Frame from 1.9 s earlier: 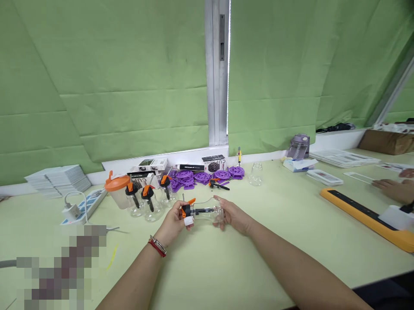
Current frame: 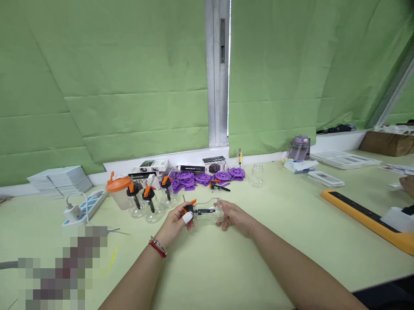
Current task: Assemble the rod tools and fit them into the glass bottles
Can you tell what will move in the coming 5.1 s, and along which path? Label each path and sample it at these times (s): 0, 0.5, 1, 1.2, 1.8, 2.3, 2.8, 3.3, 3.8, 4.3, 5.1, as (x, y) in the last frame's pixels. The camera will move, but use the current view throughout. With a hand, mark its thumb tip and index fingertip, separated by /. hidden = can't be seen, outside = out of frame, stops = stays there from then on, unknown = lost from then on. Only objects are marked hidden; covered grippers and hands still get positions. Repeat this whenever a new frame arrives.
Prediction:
black pump head with orange lever: (190, 211) (190, 210) (190, 209) (191, 210) (191, 210) (190, 209) (189, 209) (189, 209) (190, 210) (191, 210) (188, 193)
clear glass bottle: (211, 212) (212, 212) (211, 211) (212, 212) (212, 215) (211, 213) (211, 210) (211, 210) (212, 214) (212, 214) (191, 209)
left hand: (193, 213)/(194, 205) (192, 212)/(193, 203) (191, 211)/(192, 203) (192, 212)/(193, 204) (191, 212)/(194, 204) (190, 210)/(192, 203) (190, 210)/(191, 203) (189, 209)/(191, 203) (192, 211)/(193, 205) (193, 211)/(194, 204) (193, 200)/(187, 183)
right hand: (220, 203)/(215, 200) (224, 199)/(214, 206) (220, 204)/(215, 199) (223, 199)/(214, 206) (222, 200)/(213, 207) (220, 201)/(213, 200) (219, 207)/(214, 197) (217, 213)/(215, 195) (218, 203)/(213, 203) (219, 202)/(213, 204) (214, 215)/(214, 209)

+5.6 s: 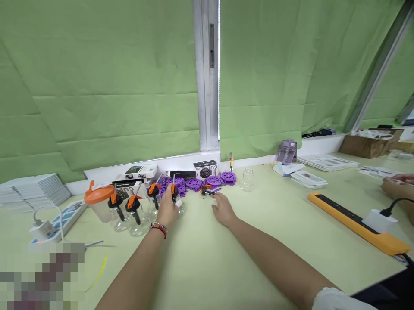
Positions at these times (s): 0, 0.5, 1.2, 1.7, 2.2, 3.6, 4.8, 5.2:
black pump head with orange lever: (206, 191) (205, 192) (188, 231) (181, 235) (164, 228) (173, 245) stops
clear glass bottle: (247, 180) (247, 180) (247, 180) (247, 180) (245, 183) (197, 240) stops
left hand: (178, 203)/(171, 183) (175, 206)/(168, 183) (197, 225)/(192, 222) (190, 236)/(185, 233) (174, 224)/(169, 229) (173, 226)/(176, 234) (171, 226)/(176, 234) (175, 227)/(178, 233)
right hand: (214, 205)/(211, 197) (218, 196)/(216, 197) (211, 236)/(206, 237) (240, 186)/(260, 179) (240, 190)/(253, 180) (206, 252)/(198, 218) (208, 228)/(202, 220) (210, 220)/(203, 218)

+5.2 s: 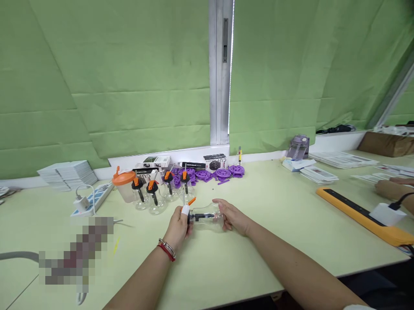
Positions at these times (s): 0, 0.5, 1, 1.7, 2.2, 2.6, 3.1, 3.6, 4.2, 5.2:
right hand: (219, 202)/(212, 202) (219, 203)/(212, 206) (217, 210)/(212, 201) (221, 201)/(212, 208) (220, 201)/(211, 210) (217, 211)/(212, 201) (216, 212)/(212, 199) (217, 216)/(214, 196) (216, 211)/(211, 199) (215, 208)/(211, 202)

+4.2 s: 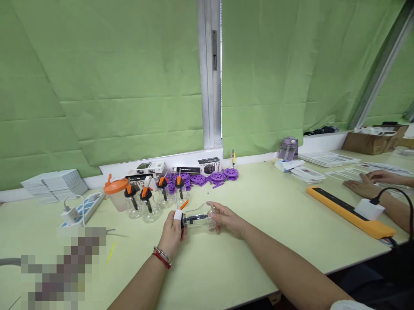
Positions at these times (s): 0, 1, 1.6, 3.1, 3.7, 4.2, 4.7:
black pump head with orange lever: (183, 221) (185, 221) (181, 218) (201, 182) (203, 181) (202, 180) (211, 180)
clear glass bottle: (202, 218) (204, 219) (200, 221) (203, 197) (204, 195) (204, 194) (212, 193)
glass bottle with black and orange pump: (149, 204) (149, 204) (149, 204) (149, 204) (149, 204) (152, 202) (171, 199)
left hand: (181, 210)/(183, 218) (183, 211)/(185, 219) (180, 213)/(179, 214) (182, 216)/(173, 205) (171, 208)/(163, 197) (162, 202)/(153, 193) (179, 202)/(176, 188)
right hand: (210, 216)/(206, 203) (210, 213)/(206, 206) (207, 212)/(204, 209) (205, 206)/(204, 191) (206, 204)/(206, 189) (202, 199)/(205, 191) (213, 198)/(213, 189)

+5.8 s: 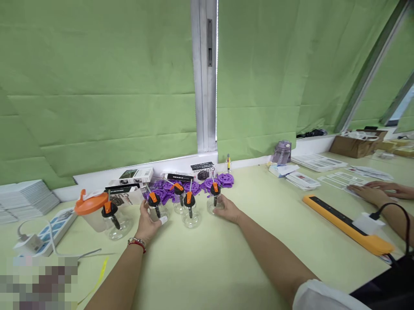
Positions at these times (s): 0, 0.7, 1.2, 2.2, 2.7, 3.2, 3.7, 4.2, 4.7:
black pump head with orange lever: (189, 201) (163, 242) (162, 243) (168, 244) (168, 242) (157, 239) (156, 240) (168, 251) (168, 251)
clear glass bottle: (191, 218) (171, 282) (168, 282) (171, 283) (171, 282) (163, 273) (163, 272) (192, 266) (192, 257)
left hand: (164, 216)/(147, 199) (173, 244)/(169, 228) (163, 241)/(169, 228) (169, 234)/(176, 238) (169, 234)/(176, 239) (156, 233)/(162, 236) (152, 232)/(162, 235) (168, 242)/(169, 241) (165, 236)/(167, 249)

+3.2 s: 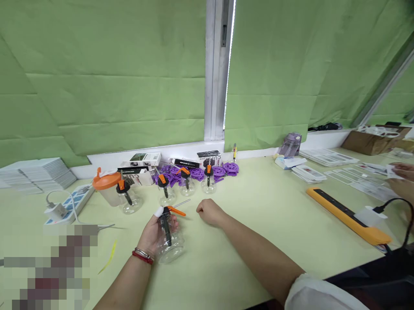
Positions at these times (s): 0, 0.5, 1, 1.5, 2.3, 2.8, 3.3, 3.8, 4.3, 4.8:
black pump head with orange lever: (165, 215) (164, 216) (175, 225) (176, 225) (185, 227) (177, 229) (177, 229) (183, 224) (184, 221) (185, 228)
clear glass bottle: (171, 243) (171, 242) (197, 239) (197, 231) (202, 233) (220, 219) (233, 205) (245, 192) stops
left hand: (165, 209)/(171, 212) (162, 208)/(170, 211) (177, 216)/(178, 216) (174, 211)/(176, 222) (185, 218)/(181, 226) (176, 213)/(175, 226) (175, 214)/(177, 226) (176, 223)/(173, 211) (199, 233)/(187, 220) (187, 218)/(188, 228)
right hand: (202, 214)/(198, 215) (195, 216)/(196, 209) (202, 219)/(198, 234) (205, 229)/(204, 212) (201, 248)/(198, 217) (227, 217)/(224, 206) unknown

